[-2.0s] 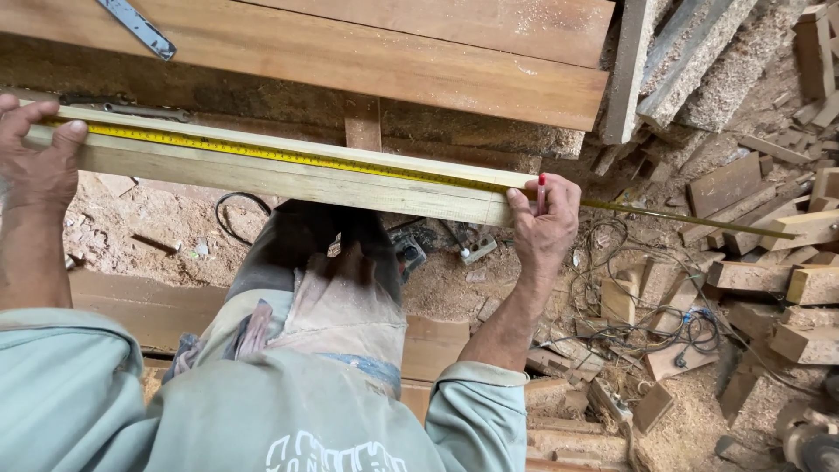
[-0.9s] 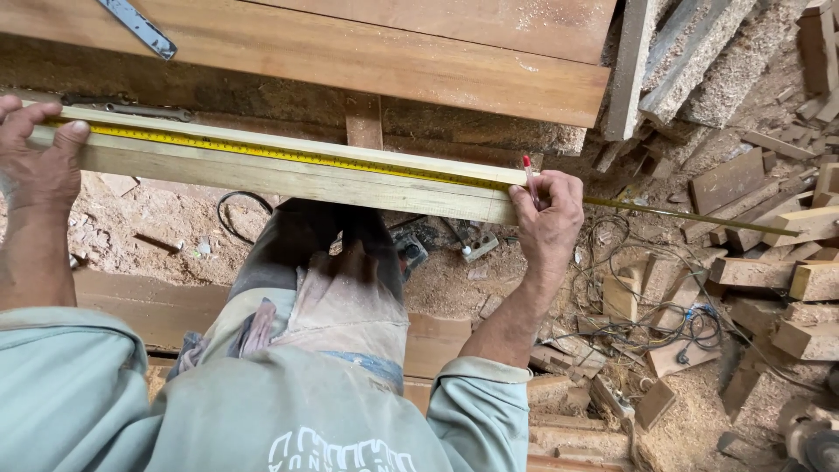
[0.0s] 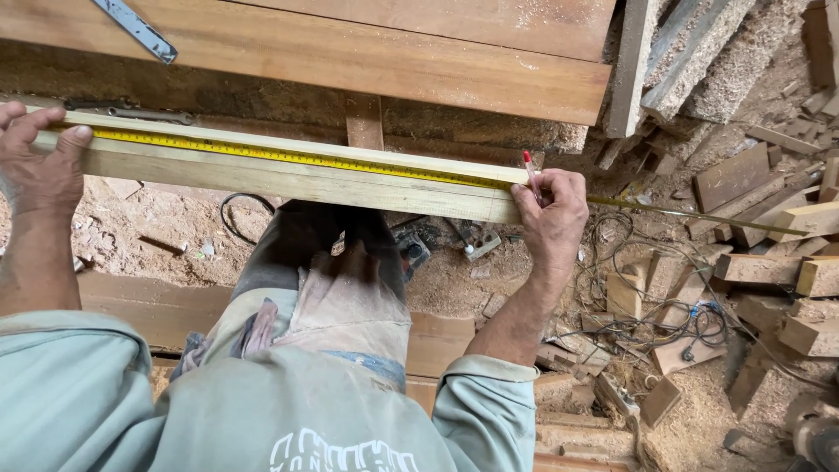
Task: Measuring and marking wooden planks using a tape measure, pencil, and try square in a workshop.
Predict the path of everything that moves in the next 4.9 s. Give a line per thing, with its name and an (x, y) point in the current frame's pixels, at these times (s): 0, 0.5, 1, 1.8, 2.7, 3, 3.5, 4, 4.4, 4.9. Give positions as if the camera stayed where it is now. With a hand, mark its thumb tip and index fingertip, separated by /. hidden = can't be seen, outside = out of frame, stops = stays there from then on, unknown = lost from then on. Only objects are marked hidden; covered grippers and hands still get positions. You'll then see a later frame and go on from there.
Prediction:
yellow tape measure: (400, 172) (403, 175) (403, 176) (401, 176) (412, 177) (410, 176) (406, 176) (341, 170) (349, 171) (343, 169)
red-capped pen: (531, 176) (530, 179) (534, 183) (539, 187) (547, 189) (549, 188) (551, 188) (552, 178) (561, 183) (392, 203)
left hand: (87, 123)/(66, 113) (86, 128)/(67, 115) (87, 127)/(65, 114) (87, 129)/(66, 113) (87, 129)/(68, 114) (87, 129)/(67, 112) (89, 126)/(66, 115) (101, 135)/(77, 123) (98, 133)/(84, 115) (99, 127)/(93, 122)

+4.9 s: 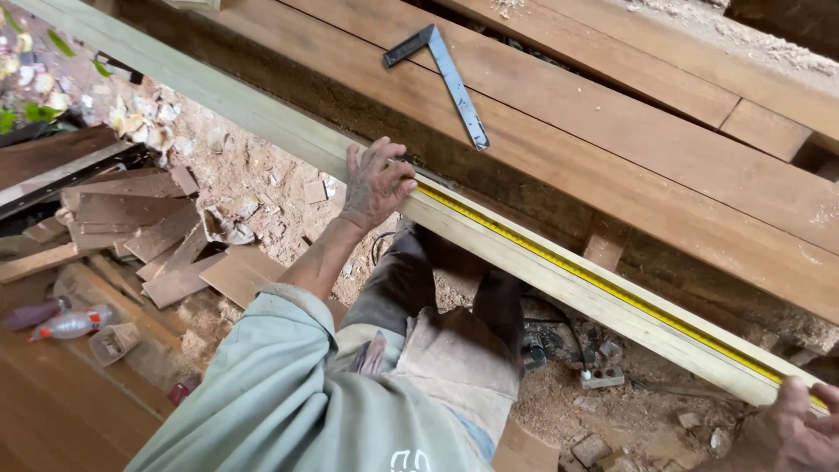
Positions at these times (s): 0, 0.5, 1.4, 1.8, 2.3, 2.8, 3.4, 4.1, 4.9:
yellow tape measure: (603, 283) (337, 148) (328, 122) (335, 118) (339, 115) (342, 114) (343, 96) (347, 91) outside
red-capped pen: (624, 326) (450, 277) (408, 228) (411, 226) (411, 223) (410, 223) (410, 224) (408, 224) (461, 232)
left hand: (415, 179)/(410, 173) (403, 179)/(398, 175) (397, 167)/(392, 167) (397, 166)/(393, 166) (397, 164)/(392, 164) (398, 163)/(392, 164) (396, 160)/(389, 159) (396, 159)/(389, 159) (391, 95)/(382, 102)
right hand: (802, 382)/(814, 384) (449, 246)/(443, 238) (407, 195)/(412, 199) (409, 194)/(415, 199) (410, 193)/(415, 197) (410, 193)/(414, 197) (408, 193)/(412, 197) (408, 192)/(412, 196) (465, 202)/(467, 205)

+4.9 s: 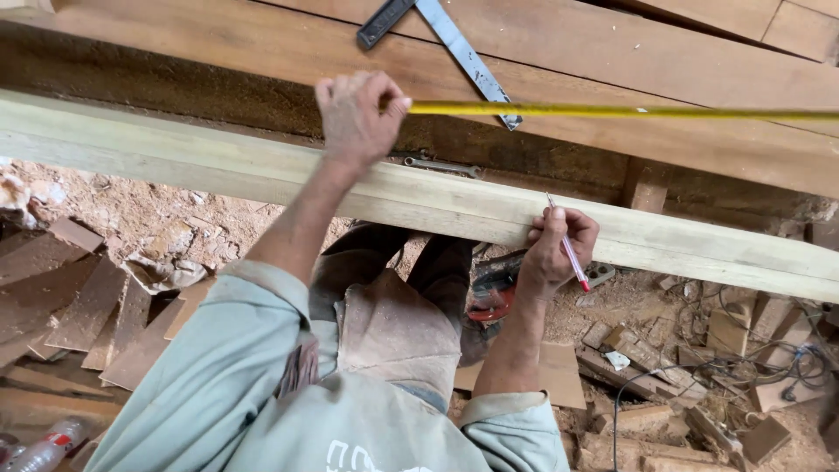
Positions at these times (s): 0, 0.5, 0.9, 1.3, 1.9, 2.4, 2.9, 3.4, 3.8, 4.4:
yellow tape measure: (616, 111) (557, 108) stops
red-capped pen: (569, 248) (573, 249) (594, 257) (601, 252) (490, 281) (491, 285) (499, 262) stops
metal try square: (454, 43) (454, 43) (445, 17) outside (410, 196) (458, 228) stops
left hand: (408, 93)/(394, 103) (407, 35)/outside (380, 13)/outside (308, 0)/outside (374, 167)/(384, 131) (444, 249)/(466, 191) (442, 243)/(470, 203) stops
right hand: (562, 212)/(562, 213) (568, 212)/(564, 214) (600, 226)/(567, 222) (591, 223)/(563, 226) (479, 267)/(453, 254) (448, 276)/(457, 264) (455, 252)/(459, 246) (460, 247)/(461, 245) stops

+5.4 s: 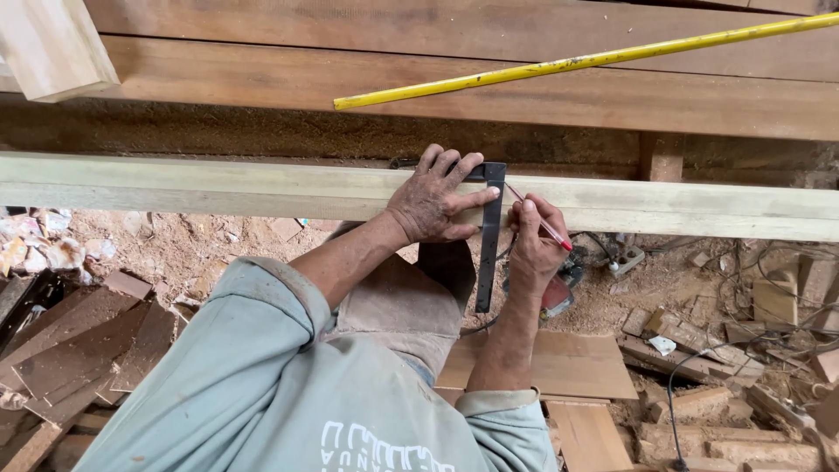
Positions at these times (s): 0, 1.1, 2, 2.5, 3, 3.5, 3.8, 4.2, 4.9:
red-capped pen: (540, 219) (543, 236) (542, 224) (532, 222) (531, 245) (559, 266) (508, 262) (506, 293) (518, 242)
metal try square: (492, 218) (492, 216) (490, 217) (490, 217) (491, 218) (491, 219) (484, 224) (502, 241) (495, 184)
left hand: (474, 226)/(493, 191) (475, 225)/(493, 194) (472, 226)/(492, 196) (473, 225)/(493, 195) (473, 227)/(493, 196) (471, 226)/(494, 195) (473, 227)/(490, 185) (454, 221)/(478, 206) (481, 262)/(499, 214)
right hand: (526, 201)/(528, 195) (526, 216)/(521, 216) (530, 203)/(530, 196) (519, 202)/(519, 195) (518, 225)/(516, 220) (536, 242)/(526, 244) (490, 261)/(482, 254) (514, 274)/(485, 251) (488, 234)/(487, 230)

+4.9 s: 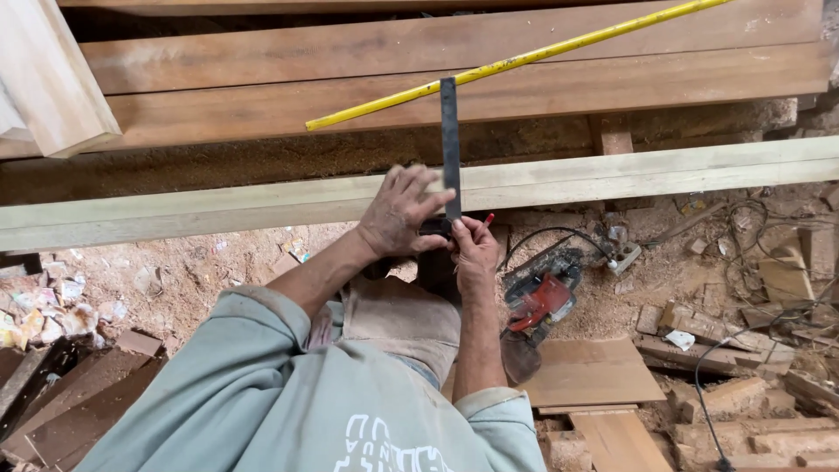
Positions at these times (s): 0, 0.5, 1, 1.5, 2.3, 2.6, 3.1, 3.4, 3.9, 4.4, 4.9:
red-capped pen: (485, 224) (489, 222) (492, 219) (495, 219) (516, 220) (510, 210) (484, 198) (483, 197) (484, 207) (486, 223) (490, 231)
right hand: (455, 220)/(455, 218) (460, 216)/(461, 216) (462, 216)/(463, 214) (463, 217)/(464, 215) (507, 205)/(493, 209) (515, 187)/(491, 192) (469, 177)/(475, 173) (469, 174)/(473, 170) (471, 190)/(472, 187) (475, 204)/(473, 203) (477, 218)/(474, 215)

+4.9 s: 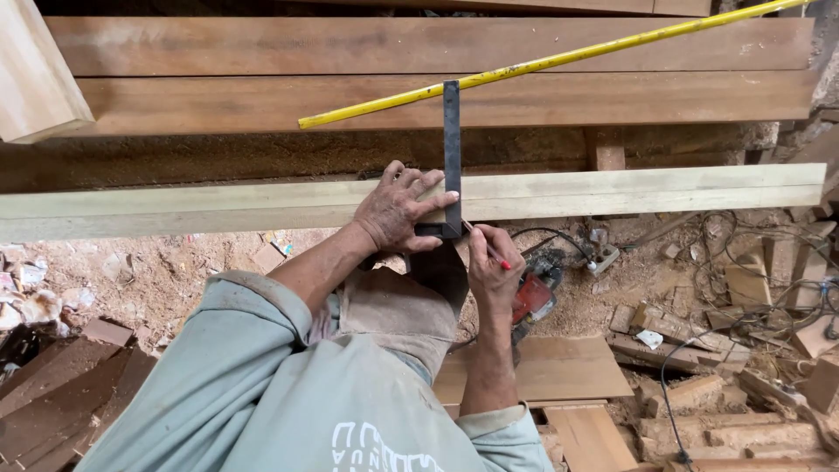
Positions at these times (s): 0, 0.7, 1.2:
red-capped pen: (488, 245) (490, 217) (481, 215)
right hand: (476, 232)/(473, 229) (482, 196)/(479, 191) (476, 199)/(472, 197)

